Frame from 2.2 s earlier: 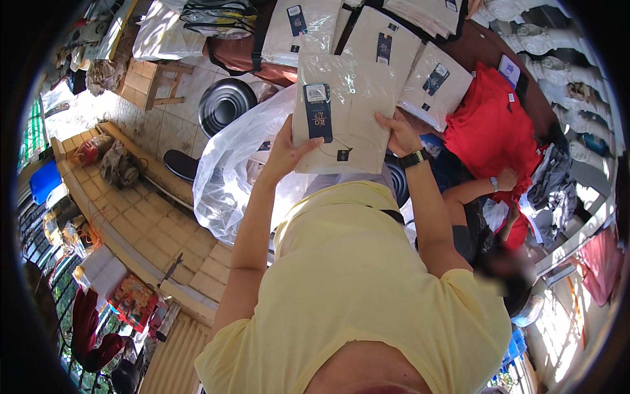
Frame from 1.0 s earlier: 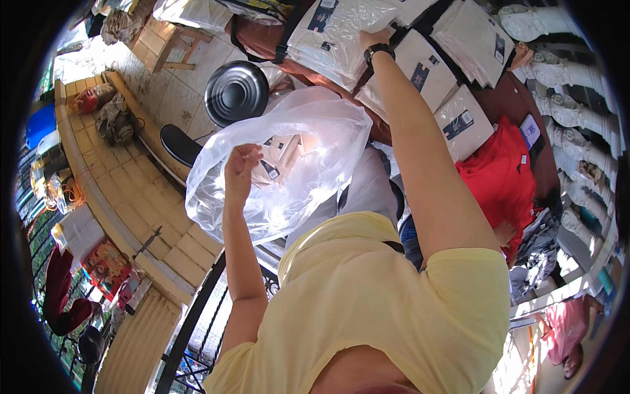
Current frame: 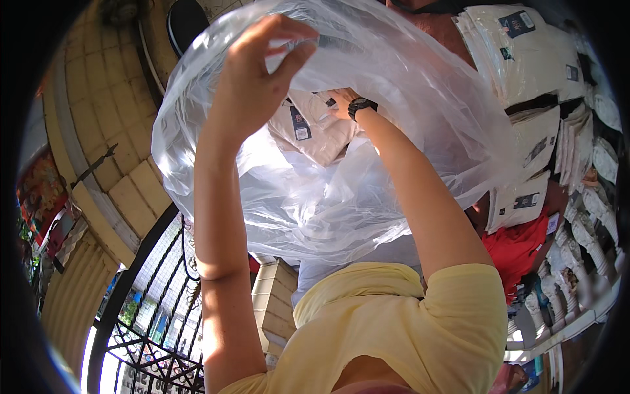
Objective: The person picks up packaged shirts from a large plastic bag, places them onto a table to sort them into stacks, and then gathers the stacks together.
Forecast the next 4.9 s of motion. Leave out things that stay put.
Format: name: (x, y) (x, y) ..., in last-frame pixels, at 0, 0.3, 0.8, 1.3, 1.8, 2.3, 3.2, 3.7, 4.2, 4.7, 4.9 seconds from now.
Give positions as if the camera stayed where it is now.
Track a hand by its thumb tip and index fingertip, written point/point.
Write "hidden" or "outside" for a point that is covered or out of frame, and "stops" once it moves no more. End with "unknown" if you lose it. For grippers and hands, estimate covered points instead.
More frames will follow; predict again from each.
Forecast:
packaged cream shirt with navy tag: (317, 104) (319, 95) (356, 280) (549, 254) (553, 257) (524, 249) (518, 145) (538, 164) (540, 170) stops
large translucent white plastic bag: (320, 133) (319, 131) (355, 131) stops
left hand: (323, 55)/(319, 26) (289, 52)/(290, 28) (328, 135)/(332, 136) (516, 223)/(518, 189) (517, 239)/(520, 199) (472, 198)/(478, 164) (503, 154)/(498, 132) (370, 121)/(359, 94) (393, 153)/(385, 133) (387, 159)/(376, 140) (380, 178)/(380, 165)
right hand: (336, 102)/(338, 86) (334, 99)/(330, 94) (392, 267)/(387, 261) (545, 301)/(553, 270) (545, 295)/(553, 265) (526, 280)/(524, 255) (516, 151)/(528, 163) (489, 159)/(515, 160) (456, 157)/(495, 153) (434, 160)/(460, 140) (395, 163)/(403, 146)

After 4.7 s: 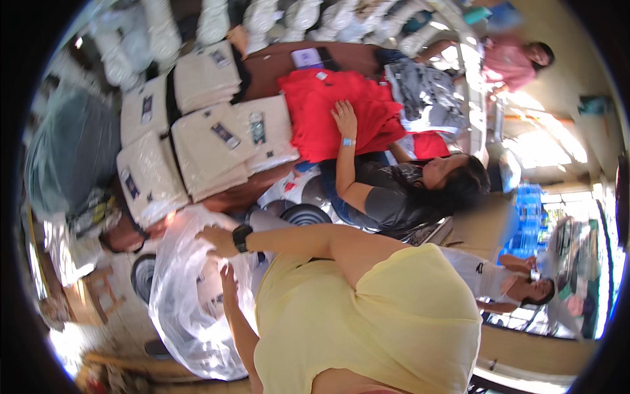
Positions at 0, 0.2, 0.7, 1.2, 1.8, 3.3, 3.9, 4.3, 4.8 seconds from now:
packaged cream shirt with navy tag: (212, 145) (212, 145) (212, 145) (206, 143) (211, 143) (215, 132) stops
packaged cream shirt with navy tag: hidden hidden hidden hidden hidden (232, 263) (215, 311) (209, 292) (209, 276)
left hand: (229, 267)/(225, 266) (244, 268)/(242, 263) (230, 297)/(223, 294) (219, 281)/(212, 276) (224, 182)/(211, 181) (247, 288)/(237, 289) (234, 327)/(225, 318) (231, 334)/(223, 324) (218, 311)/(209, 298)
right hand: (210, 256)/(196, 240) (212, 281)/(204, 276) (205, 280)/(199, 278) (225, 169)/(208, 144) (228, 153)/(214, 139) (226, 263)/(225, 261) (218, 313)/(201, 306) (202, 290)/(186, 272) (218, 266)/(207, 245)

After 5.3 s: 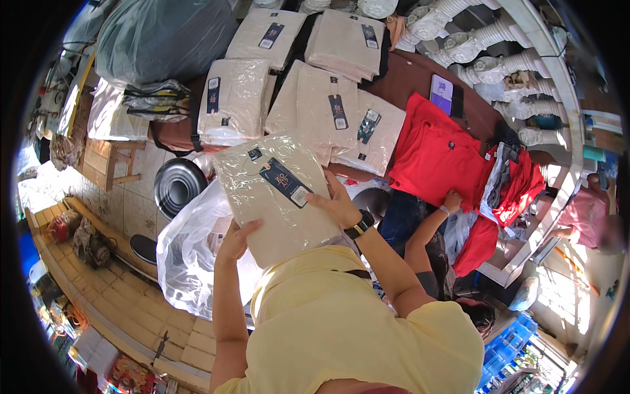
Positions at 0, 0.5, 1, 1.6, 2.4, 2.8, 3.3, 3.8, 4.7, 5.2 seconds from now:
packaged cream shirt with navy tag: (276, 197) (323, 133) (308, 93) stops
stack of packaged cream shirts: (346, 44) (346, 44) (354, 44) (351, 39) (348, 44) (352, 44) (343, 51) (333, 150) (350, 129) (352, 82)
left hand: (260, 222)/(258, 207) (296, 164)/(283, 135) (336, 46)/(322, 32) (365, 59)/(348, 43) (333, 38)/(307, 50) (346, 48)/(323, 44) (334, 51)/(321, 51) (314, 179)/(307, 161) (321, 126)/(322, 90) (340, 87)/(333, 78)
right hand: (307, 196)/(311, 173) (353, 139)/(358, 125) (375, 50)/(381, 51) (379, 56)/(377, 57) (367, 50)/(370, 59) (370, 52)/(369, 59) (359, 49)/(356, 50) (355, 172)/(356, 154) (362, 132)/(361, 112) (370, 93)/(370, 84)

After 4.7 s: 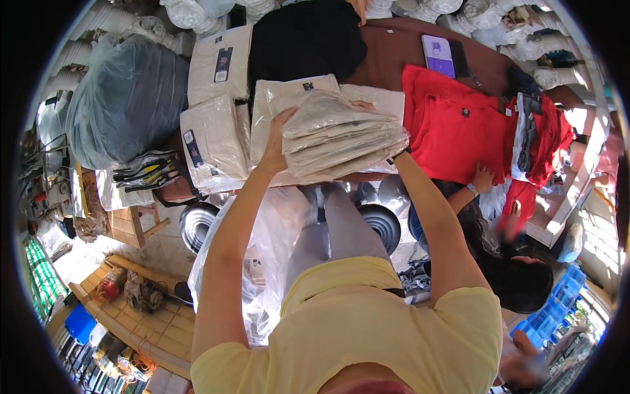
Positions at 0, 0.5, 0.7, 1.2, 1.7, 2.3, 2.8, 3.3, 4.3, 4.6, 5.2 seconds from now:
stack of packaged cream shirts: (342, 136) (326, 83) (323, 95) (329, 107) (327, 106) (328, 102) (330, 113) (330, 141) (345, 121) (356, 115) (354, 117)
left hand: (307, 146)/(293, 108) (310, 99)/(302, 88) (311, 106)/(304, 102) (324, 160)/(299, 113) (313, 158)/(304, 120) (310, 125)/(289, 112) (307, 131)/(313, 133) (313, 165)/(314, 160) (339, 147)/(324, 124) (347, 137)/(324, 120) (279, 134)/(252, 127)
right hand: (356, 136)/(350, 110) (349, 90)/(348, 76) (346, 97)/(341, 89) (345, 107)/(343, 98) (342, 111)/(339, 96) (343, 107)/(347, 101) (351, 122)/(343, 108) (351, 157)/(350, 134) (369, 137)/(367, 127) (379, 134)/(375, 125) (374, 126)/(370, 126)

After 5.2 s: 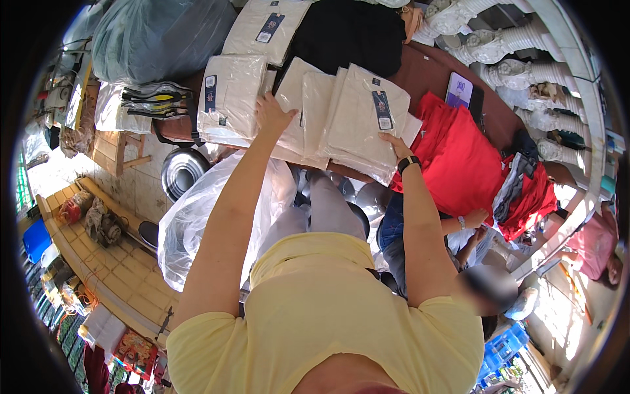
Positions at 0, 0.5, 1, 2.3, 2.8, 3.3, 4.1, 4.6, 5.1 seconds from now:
packaged cream shirt with navy tag: (317, 113) (321, 96) (307, 102) stops
left hand: (295, 109)/(274, 94) (319, 114)/(309, 114) (368, 110)/(371, 98) (320, 119)/(320, 123) (323, 117)/(322, 124) (340, 119)/(326, 120) (337, 120)/(325, 121) (398, 136)/(402, 130) (350, 109)/(349, 109)
right hand: (381, 134)/(377, 132) (386, 137)/(384, 131) (384, 136)/(387, 125) (381, 138)/(387, 124) (381, 138)/(386, 124) (378, 136)/(385, 120) (375, 136)/(383, 120) (377, 136)/(389, 125) (374, 137)/(388, 123)

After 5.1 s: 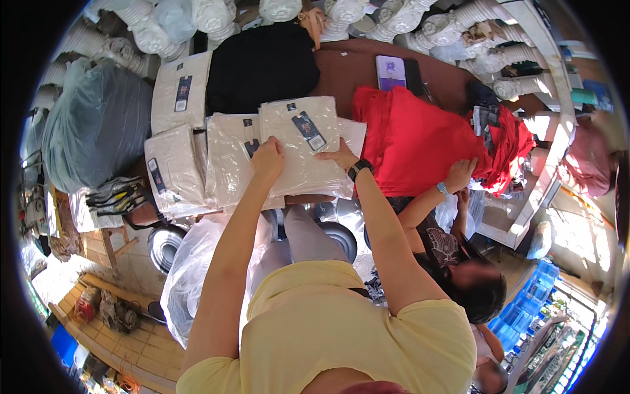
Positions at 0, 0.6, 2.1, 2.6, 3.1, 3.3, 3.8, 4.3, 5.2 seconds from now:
packaged cream shirt with navy tag: (235, 156) (235, 156) (235, 156) (235, 156) (235, 156) (235, 156) (235, 156) (251, 143) (245, 148)
stack of packaged cream shirts: (301, 145) (303, 146) (305, 145) (309, 146) (286, 161) (249, 185) (201, 242) (173, 275) (179, 273)
left hand: (281, 143)/(280, 142) (306, 137)/(306, 156) (283, 148)/(275, 146) (280, 149)/(273, 147) (257, 180)/(261, 171) (219, 215)/(230, 203) (194, 273)/(204, 253) (213, 320)/(220, 302) (218, 324)/(225, 305)
right hand: (316, 157)/(327, 136) (318, 159)/(329, 140) (321, 158)/(317, 143) (329, 166)/(321, 159) (312, 182)/(307, 158) (275, 210)/(271, 171) (238, 203)/(247, 180) (263, 160)/(278, 152) (255, 155)/(255, 158)

